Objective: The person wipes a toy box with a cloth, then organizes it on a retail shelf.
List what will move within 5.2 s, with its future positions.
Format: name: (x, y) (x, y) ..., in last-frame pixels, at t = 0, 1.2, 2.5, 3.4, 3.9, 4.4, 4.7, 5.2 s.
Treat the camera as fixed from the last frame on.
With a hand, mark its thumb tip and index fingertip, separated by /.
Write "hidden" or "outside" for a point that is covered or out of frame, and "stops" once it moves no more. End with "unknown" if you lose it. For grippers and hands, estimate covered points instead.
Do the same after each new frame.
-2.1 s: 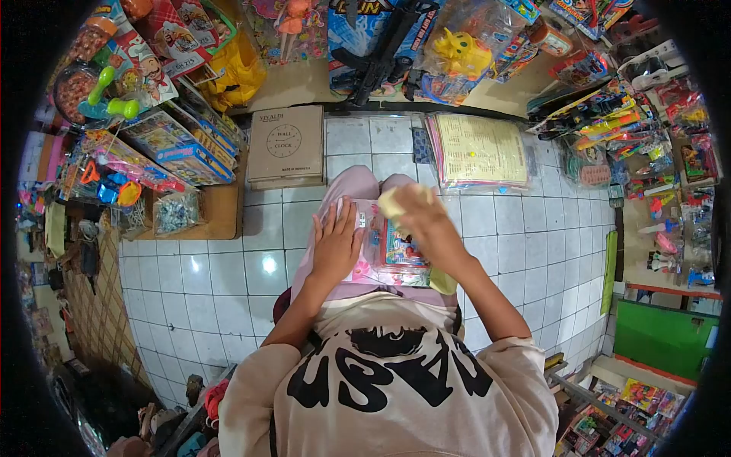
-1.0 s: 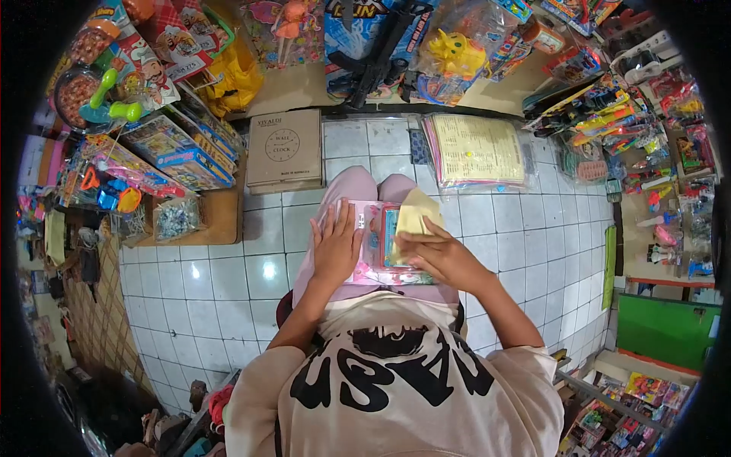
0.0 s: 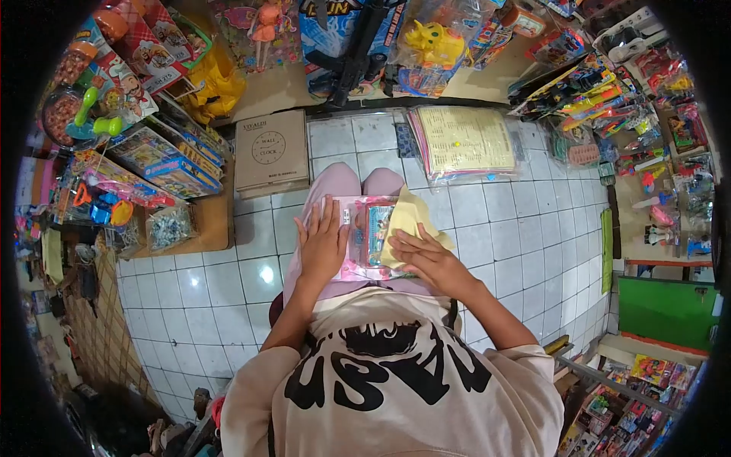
pink carded toy money box: (368, 238) (356, 226) (372, 225) (363, 235) (370, 219) (371, 223) (363, 222) hidden
yellow cloth: (411, 223) (370, 186) (417, 194) (395, 195) (378, 165) (391, 180) (401, 200) (406, 213)
left hand: (344, 229)/(334, 202) (330, 201)/(325, 172) (354, 198)/(346, 169) (348, 196)/(352, 160) (346, 187)/(344, 150) stops
right hand: (403, 272)/(393, 252) (378, 196)/(375, 172) (375, 198)/(374, 187) (377, 234)/(371, 222) (386, 177)/(384, 166) (398, 199)/(393, 195) (392, 249)/(376, 237) (385, 250)/(382, 243)

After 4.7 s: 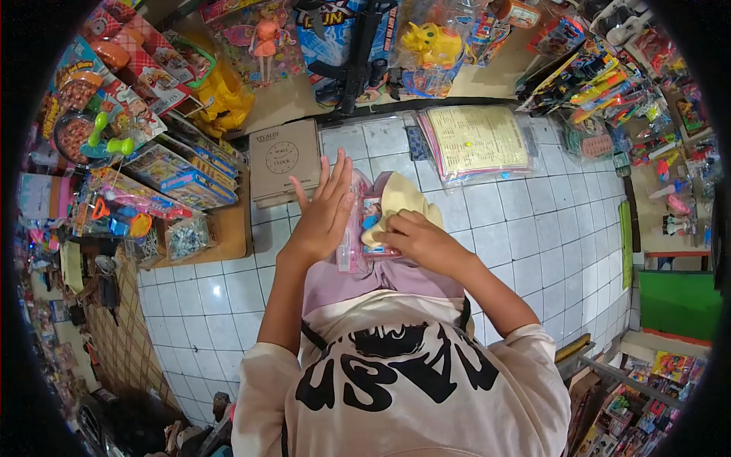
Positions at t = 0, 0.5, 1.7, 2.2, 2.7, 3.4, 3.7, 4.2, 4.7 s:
yellow cloth: (402, 202) (406, 215) (406, 212) (403, 212) (408, 214) (419, 220) (420, 194) (414, 206) (408, 184)
right hand: (396, 251)/(380, 239) (386, 253)/(384, 245) (378, 251)/(366, 237) (382, 261)/(365, 254) (409, 262)/(394, 260) (429, 235)/(416, 221) (387, 204)/(370, 193) (425, 228)/(411, 219) (386, 211)/(369, 202)

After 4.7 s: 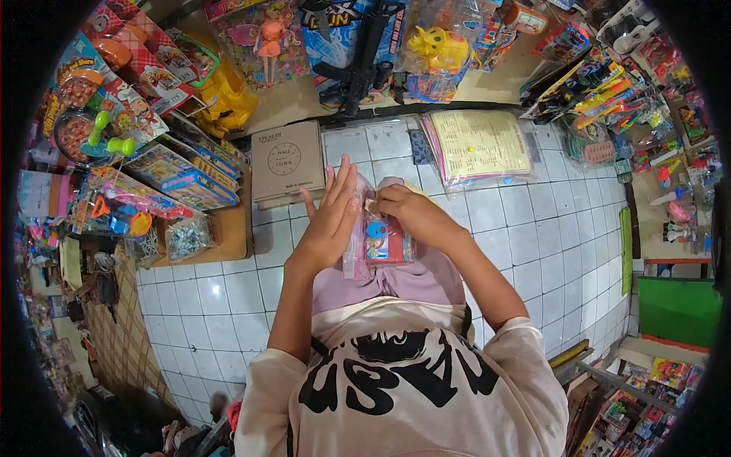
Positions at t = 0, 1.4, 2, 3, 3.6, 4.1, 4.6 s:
yellow cloth: (413, 191) (428, 206) (383, 187) (405, 202) (443, 228) (431, 236) (425, 226)
right hand: (391, 218)/(373, 209) (378, 218)/(362, 210) (394, 206)/(383, 209) (412, 237)/(394, 232) (467, 219)/(462, 198) (468, 188)/(472, 176) (425, 258)/(421, 223)

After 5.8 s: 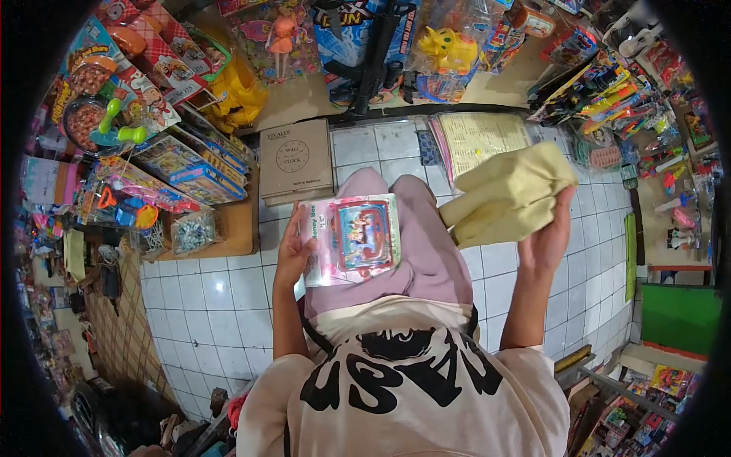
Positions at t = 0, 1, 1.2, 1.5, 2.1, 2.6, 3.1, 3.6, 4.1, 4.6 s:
pink carded toy money box: (352, 238) (359, 237) (358, 236) (353, 234) (361, 249) (363, 239) (360, 241) (358, 237) (336, 232) (344, 234)
yellow cloth: (512, 194) (425, 227) (425, 215) (423, 219) (407, 195) (401, 189) (402, 184) (417, 198) (411, 213) (428, 216)
left hand: (317, 243)/(305, 207) (381, 280)/(348, 207) (375, 276)/(342, 205) (375, 274)/(336, 204) (376, 289)/(347, 226) (384, 268)/(379, 228) (374, 283)/(373, 245) (365, 266)/(358, 228) (335, 248)/(325, 218) (333, 243)/(326, 213)
right hand: (572, 192)/(546, 163) (429, 259)/(422, 247) (424, 225)/(417, 215) (396, 264)/(392, 249) (375, 219)/(364, 212) (374, 199)/(366, 204) (397, 190)/(386, 195) (427, 204)/(412, 208) (377, 263)/(365, 238) (375, 212)/(370, 195)

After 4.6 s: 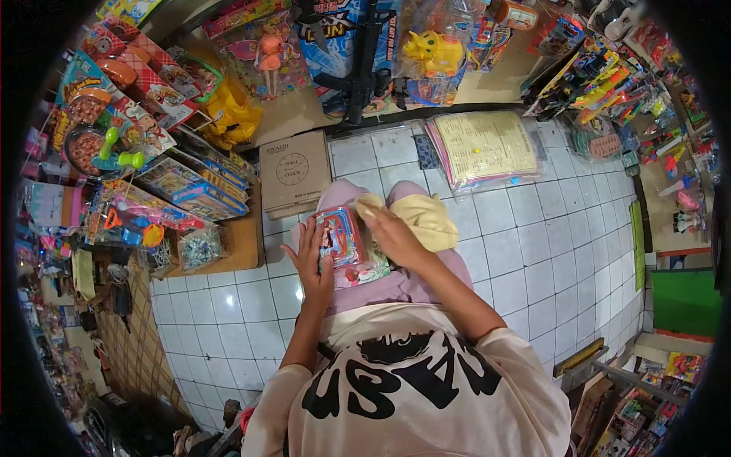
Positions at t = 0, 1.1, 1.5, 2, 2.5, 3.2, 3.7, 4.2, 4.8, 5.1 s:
pink carded toy money box: (339, 243) (325, 230) (335, 236) (332, 235) (341, 238) (341, 243) (347, 252) (351, 247) (353, 250) (357, 238)
left hand: (329, 253)/(320, 225) (343, 223)/(316, 187) (345, 214)/(305, 207) (333, 214)/(293, 200) (339, 214)/(329, 187) (328, 211)/(332, 181) (337, 215)/(349, 183) (349, 215)/(358, 179) (360, 214)/(362, 180) (393, 253)/(341, 191)
right hand: (367, 220)/(362, 204) (376, 233)/(374, 221) (361, 225)/(357, 215) (384, 230)/(376, 221) (360, 249)/(358, 229) (362, 226)/(355, 208) (366, 241)/(356, 223) (410, 211)/(402, 204) (417, 206)/(408, 201) (393, 234)/(387, 224)

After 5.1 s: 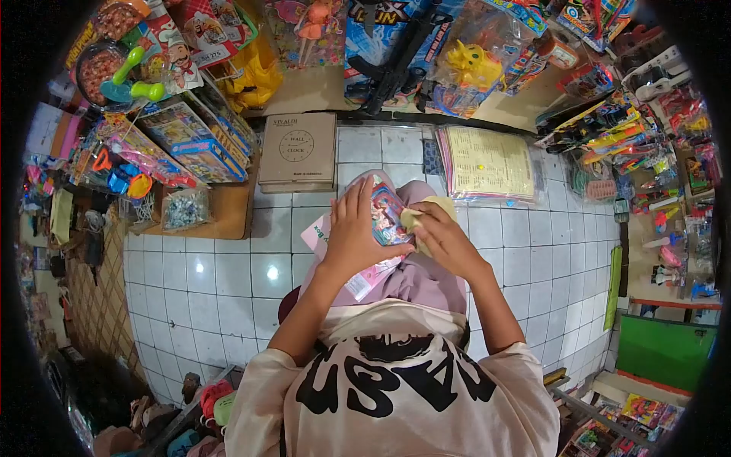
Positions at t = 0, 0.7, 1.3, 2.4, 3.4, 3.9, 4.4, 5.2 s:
pink carded toy money box: (377, 228) (382, 235) (382, 236) (352, 192) (505, 149) (473, 98) (445, 99) (443, 120)
yellow cloth: (429, 217) (427, 219) (420, 216) (434, 267) (406, 266) stops
orange carded toy money box: (559, 51) (559, 51) (559, 51) (559, 51) (559, 51) (559, 51) (559, 51) (577, 71)
left hand: (410, 250)/(370, 177) (412, 249)/(375, 177) (408, 249)/(384, 173) (355, 206)/(311, 131) (500, 130)/(485, 76) (448, 85)/(438, 69) (420, 86)/(407, 72) (417, 111)/(404, 97)
right hand: (416, 231)/(410, 220) (429, 231)/(419, 224) (414, 233)/(406, 220) (422, 324)/(410, 293) (515, 191)/(523, 185) (529, 123)/(524, 117) (562, 62)/(553, 56) (585, 81)/(568, 76)

